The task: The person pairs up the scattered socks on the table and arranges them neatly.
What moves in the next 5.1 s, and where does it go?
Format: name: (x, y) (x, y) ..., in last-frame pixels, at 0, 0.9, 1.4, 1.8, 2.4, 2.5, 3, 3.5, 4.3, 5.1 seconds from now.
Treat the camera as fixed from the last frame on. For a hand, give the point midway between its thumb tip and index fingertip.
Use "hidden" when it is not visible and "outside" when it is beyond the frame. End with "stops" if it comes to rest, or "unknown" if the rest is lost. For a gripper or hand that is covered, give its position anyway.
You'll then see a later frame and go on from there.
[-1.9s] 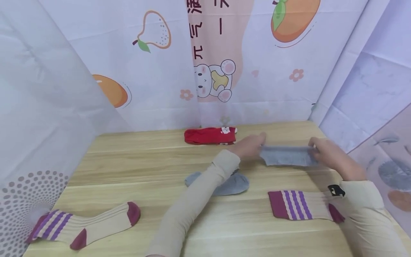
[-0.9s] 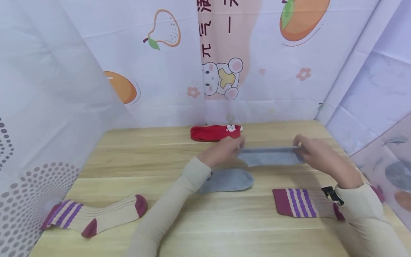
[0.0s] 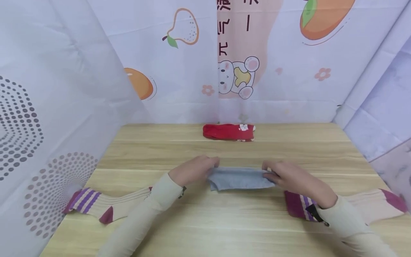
gray ankle sock: (240, 178) (236, 178) (234, 173) (232, 156) (232, 147) (231, 146) stops
gray ankle sock: hidden hidden (234, 176) (232, 158) (232, 149) (231, 149) hidden hidden hidden hidden
left hand: (213, 171) (224, 182) (224, 185) (223, 163) (223, 151) (220, 151) (197, 167) (133, 187) (81, 193) (82, 202)
right hand: (264, 177) (245, 182) (241, 184) (237, 165) (236, 150) (238, 150) (216, 180) (187, 194) (149, 193) (153, 198)

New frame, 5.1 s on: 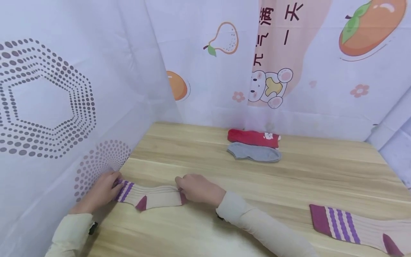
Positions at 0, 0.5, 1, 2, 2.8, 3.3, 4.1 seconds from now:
beige sock with purple stripes: (149, 196) (159, 189) (177, 187) (238, 189) (288, 180) (275, 183) (272, 184)
left hand: (118, 186) (122, 183) (137, 183) (188, 182) (234, 174) (231, 177) (261, 187)
right hand: (180, 192) (194, 188) (215, 187) (276, 188) (317, 186) (307, 185) (324, 188)

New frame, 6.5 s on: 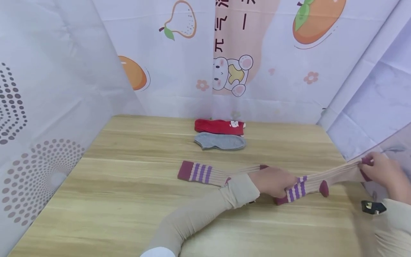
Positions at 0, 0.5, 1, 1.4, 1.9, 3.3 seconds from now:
beige sock with purple stripes: (322, 180) (319, 165) (302, 162) (288, 162) (260, 164) (232, 175)
left hand: (285, 192) (284, 179) (255, 172) (237, 171) (209, 169) (194, 168)

